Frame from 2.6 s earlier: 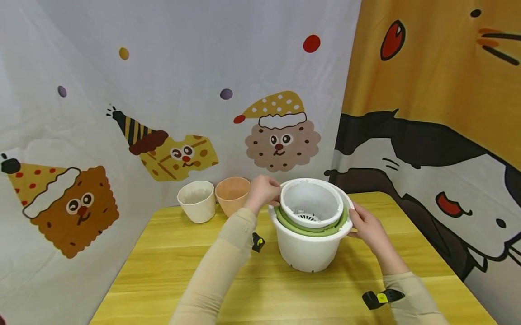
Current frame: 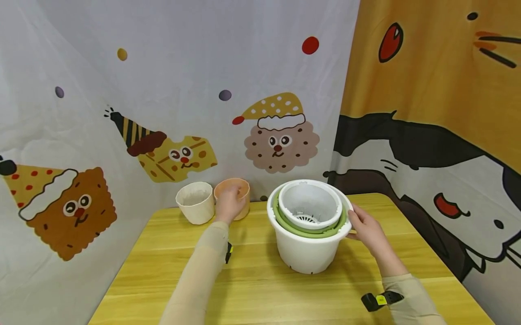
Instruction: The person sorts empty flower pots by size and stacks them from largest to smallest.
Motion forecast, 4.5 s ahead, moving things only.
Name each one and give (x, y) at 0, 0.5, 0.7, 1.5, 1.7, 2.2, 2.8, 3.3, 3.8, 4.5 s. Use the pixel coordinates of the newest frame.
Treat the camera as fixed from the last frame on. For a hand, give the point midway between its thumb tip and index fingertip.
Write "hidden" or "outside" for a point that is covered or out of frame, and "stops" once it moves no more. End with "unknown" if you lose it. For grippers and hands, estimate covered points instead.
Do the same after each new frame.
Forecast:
peach-orange flower pot: (233, 195) (233, 195) (233, 195) (232, 195) (232, 195) (233, 195) (235, 197) (234, 201) (237, 201) (243, 191)
left hand: (244, 193) (245, 196) (244, 198) (243, 203) (242, 205) (240, 208) (240, 210) (238, 209) (239, 208) (242, 202)

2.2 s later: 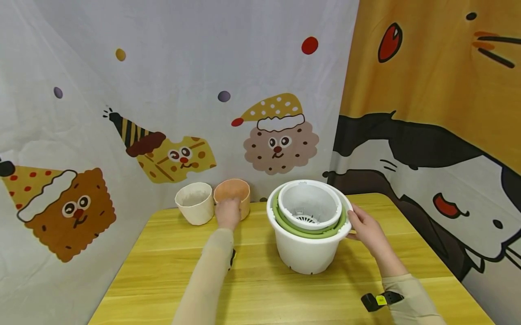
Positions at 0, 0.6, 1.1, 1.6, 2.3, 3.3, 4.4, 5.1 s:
peach-orange flower pot: (233, 196) (235, 198) (234, 202) (237, 201) (243, 191) (248, 175) (268, 162) (295, 171)
left hand: (239, 208) (240, 210) (238, 210) (239, 209) (242, 202) (247, 184) (264, 177) (290, 184)

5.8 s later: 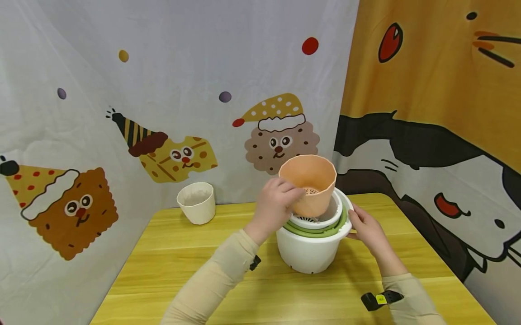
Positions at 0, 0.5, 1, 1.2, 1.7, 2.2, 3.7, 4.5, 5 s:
peach-orange flower pot: (309, 184) (311, 190) (313, 194) (313, 196) (312, 198) (312, 200) stops
left hand: (300, 194) (304, 198) (305, 203) (304, 205) (303, 208) (304, 211) (307, 211) (295, 204) (279, 202)

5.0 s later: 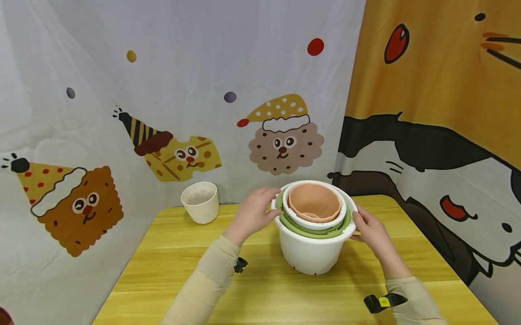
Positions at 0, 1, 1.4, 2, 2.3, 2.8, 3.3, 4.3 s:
left hand: (283, 203) (254, 204) (244, 204) (231, 202) (224, 201) (215, 199) (213, 201) (213, 205)

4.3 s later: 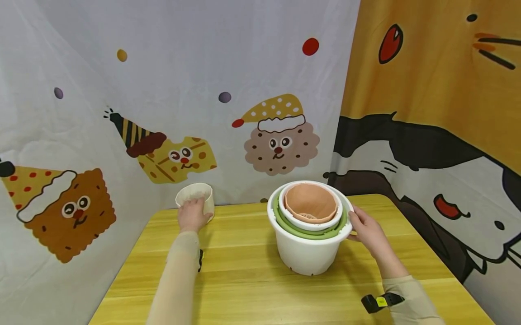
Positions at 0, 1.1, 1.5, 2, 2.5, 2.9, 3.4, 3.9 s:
cream flower pot: (195, 200) (197, 203) (199, 205) (201, 207) (205, 206) (209, 201) (215, 196) (223, 190)
left hand: (208, 207) (205, 211) (206, 213) (206, 213) (209, 212) (213, 209) (219, 205) (225, 200)

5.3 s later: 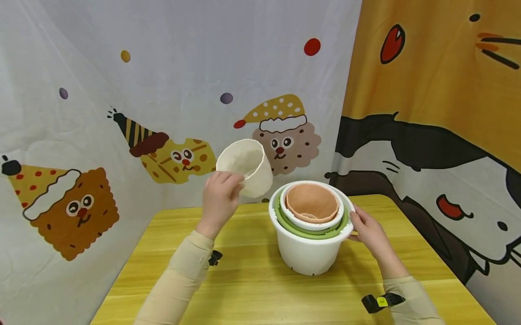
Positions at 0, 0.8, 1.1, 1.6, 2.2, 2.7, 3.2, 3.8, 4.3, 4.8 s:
cream flower pot: (246, 168) (267, 159) (276, 160) (290, 167) (303, 176) (309, 184) (314, 190) (315, 196) stops
left hand: (243, 182) (264, 176) (273, 177) (287, 182) (299, 188) (303, 192) (307, 197) (308, 204) (311, 209) (311, 209)

